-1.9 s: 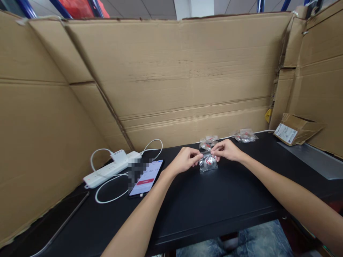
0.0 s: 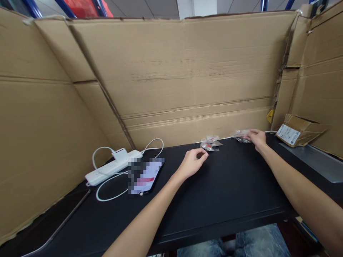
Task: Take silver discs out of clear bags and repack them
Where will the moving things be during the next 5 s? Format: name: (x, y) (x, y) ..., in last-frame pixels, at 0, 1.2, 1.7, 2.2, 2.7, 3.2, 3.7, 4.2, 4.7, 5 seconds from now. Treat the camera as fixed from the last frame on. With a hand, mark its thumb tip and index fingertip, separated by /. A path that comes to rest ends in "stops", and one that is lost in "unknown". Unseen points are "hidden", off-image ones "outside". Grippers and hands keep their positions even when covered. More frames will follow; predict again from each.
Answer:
bunch of bagged silver discs: (211, 144) (211, 144) (209, 143) (210, 139) (209, 146) (202, 148) (208, 148) (210, 150) (209, 146) (207, 146)
right hand: (245, 134)/(247, 130) (214, 152)/(211, 145) (217, 150)/(216, 150) (217, 147)/(217, 147) (220, 146)/(218, 146) (214, 147)/(209, 145) (217, 143)/(213, 138) (216, 147)/(214, 147) (220, 141)/(218, 138) (213, 146)/(212, 139)

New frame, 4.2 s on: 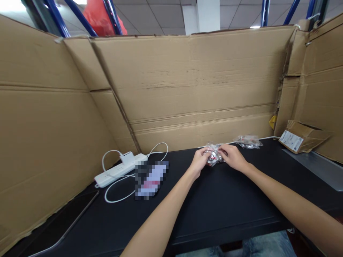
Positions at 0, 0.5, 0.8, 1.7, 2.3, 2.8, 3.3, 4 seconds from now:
left hand: (214, 152)/(215, 150) (212, 148)/(208, 148) (210, 147)/(208, 148) (209, 146)/(209, 144) (210, 145)/(209, 147) (205, 145)/(207, 150) unknown
right hand: (219, 151)/(217, 152) (223, 146)/(221, 143) (216, 151)/(216, 144) (214, 152)/(214, 152) (216, 150)/(216, 151) (216, 150)/(217, 152) (220, 147)/(221, 149) (215, 148)/(212, 153)

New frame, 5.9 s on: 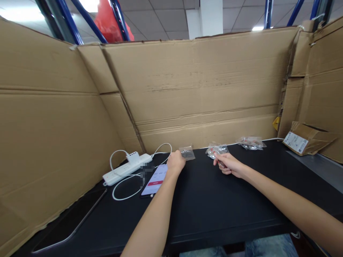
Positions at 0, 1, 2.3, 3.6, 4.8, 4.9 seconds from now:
silver disc: hidden hidden (218, 171) (218, 164) stops
silver disc: hidden hidden (222, 156) (230, 158) stops
right hand: (213, 152)/(216, 163) (227, 159)/(226, 157) (219, 157)/(220, 155) (230, 154)/(229, 155) (232, 159)/(229, 162) (232, 159)/(229, 163)

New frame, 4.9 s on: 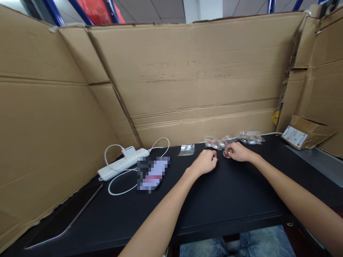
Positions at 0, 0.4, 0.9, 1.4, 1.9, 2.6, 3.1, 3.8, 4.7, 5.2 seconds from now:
small red piece: hidden hidden hidden hidden hidden (214, 151) (212, 150) (214, 149) (218, 148) (221, 147)
left hand: (213, 158)/(216, 162) (214, 158)/(215, 164) (218, 161)/(216, 168) (214, 152)/(214, 157) (214, 159)/(216, 160) (214, 154)/(217, 152) (212, 149)/(214, 151) (216, 150)/(215, 151) (217, 148)/(217, 150) (218, 165)/(217, 161)
right hand: (231, 154)/(228, 157) (231, 156)/(230, 160) (224, 155)/(233, 160) (222, 154)/(226, 156) (228, 157)/(224, 157) (223, 147)/(225, 150) (231, 148)/(227, 151) (233, 148)/(234, 152) (217, 151)/(218, 153) (218, 148)/(220, 152)

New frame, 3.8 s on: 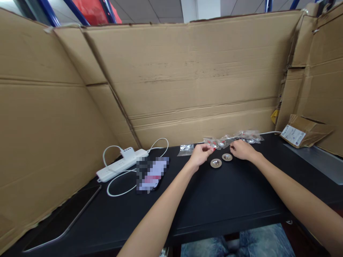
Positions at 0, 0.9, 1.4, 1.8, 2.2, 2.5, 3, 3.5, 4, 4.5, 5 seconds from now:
silver disc: (216, 163) (216, 163) (216, 163) (211, 155) (214, 150) (215, 149) (215, 149) (215, 150) (215, 152) (216, 148) (216, 149)
small red piece: (213, 149) (217, 148) (220, 147) (218, 149) (222, 151) (222, 150) hidden hidden hidden (216, 150) (215, 150)
left hand: (215, 150)/(214, 151) (216, 148)/(216, 150) (218, 165)/(216, 161) (213, 155)/(211, 155) (216, 151)/(214, 150) (219, 154)/(215, 148) (217, 153)/(216, 150) (214, 153)/(215, 151) (215, 153)/(215, 153) (215, 150)/(213, 151) (217, 149)/(214, 151)
right hand: (232, 148)/(233, 152) (216, 151)/(217, 153) (217, 148)/(219, 152) (217, 151)/(216, 153) (219, 152)/(216, 154) (219, 151)/(216, 153) (219, 151)/(217, 154) (218, 151)/(216, 153) (218, 154)/(217, 158) (215, 154)/(212, 146) (214, 155)/(214, 147)

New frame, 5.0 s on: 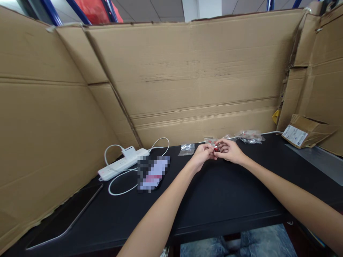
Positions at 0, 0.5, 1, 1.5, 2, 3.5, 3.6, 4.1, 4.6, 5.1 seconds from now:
silver disc: (218, 148) (217, 150) (218, 153) (218, 156) (218, 159) stops
silver disc: (228, 157) (228, 157) (228, 157) (228, 157) (228, 157) (223, 146) (221, 146) (216, 144) stops
small red piece: (217, 150) (215, 150) (216, 152) (217, 156) (218, 160) hidden (218, 159) stops
small red piece: hidden hidden hidden hidden (236, 152) (229, 140) (228, 141) (223, 143) stops
left hand: (218, 149)/(215, 151) (212, 149)/(212, 150) (213, 153)/(213, 154) (214, 149)/(212, 154) (215, 151)/(214, 156) (222, 150)/(222, 150) (221, 147)/(220, 147) (217, 145)/(218, 145) stops
right hand: (215, 155)/(215, 146) (215, 156)/(214, 148) (214, 159)/(214, 150) (212, 164)/(217, 157) (233, 146)/(231, 148) (223, 143)/(226, 143) (223, 142)/(226, 142) (219, 143)/(220, 143) stops

